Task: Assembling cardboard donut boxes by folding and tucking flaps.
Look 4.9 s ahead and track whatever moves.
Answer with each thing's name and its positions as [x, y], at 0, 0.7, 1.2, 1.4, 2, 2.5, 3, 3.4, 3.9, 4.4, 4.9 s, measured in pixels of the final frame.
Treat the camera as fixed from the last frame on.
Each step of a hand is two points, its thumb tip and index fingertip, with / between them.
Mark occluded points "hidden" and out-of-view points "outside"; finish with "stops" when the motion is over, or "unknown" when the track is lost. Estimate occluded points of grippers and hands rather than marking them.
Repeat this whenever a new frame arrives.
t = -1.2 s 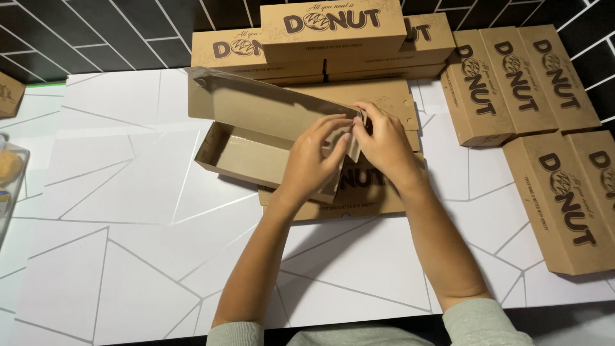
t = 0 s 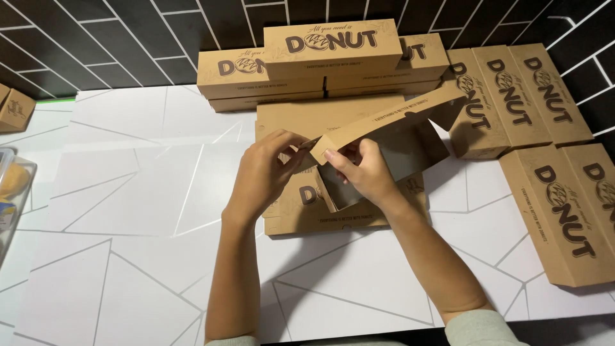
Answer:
brown cardboard donut box: [384, 149] [386, 143] [387, 143] [387, 142] [363, 148] [349, 146] [340, 139] stops
left hand: [305, 156]/[311, 147] [316, 147]/[317, 141] [318, 151]/[317, 145] [325, 153]/[320, 141] [293, 147]/[292, 114] [273, 139]/[273, 109] [262, 136]/[261, 105] [260, 130]/[259, 107] [262, 134]/[257, 107] [260, 135]/[257, 106] [261, 137]/[266, 107]
right hand: [327, 154]/[334, 161] [330, 150]/[334, 143] [325, 150]/[329, 140] [325, 149]/[328, 137] [331, 169]/[318, 137] [428, 130]/[449, 83] [422, 123]/[411, 101] [414, 118]/[409, 93] [411, 122]/[406, 95] [413, 121]/[410, 94] [413, 137]/[401, 96]

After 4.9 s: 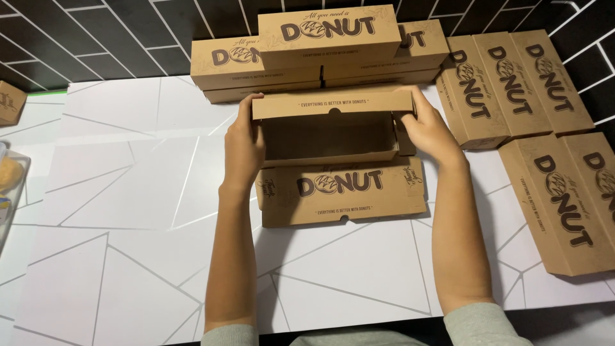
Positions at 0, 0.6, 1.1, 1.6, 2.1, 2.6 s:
left hand: [255, 130]/[260, 99] [271, 125]/[275, 115] [281, 126]/[273, 110] [300, 131]/[286, 110] [326, 141]/[306, 115] [264, 139]/[258, 120]
right hand: [409, 128]/[398, 87] [402, 112]/[380, 104] [382, 121]/[371, 105] [345, 128]/[351, 105] [346, 128]/[351, 106] [390, 125]/[392, 105]

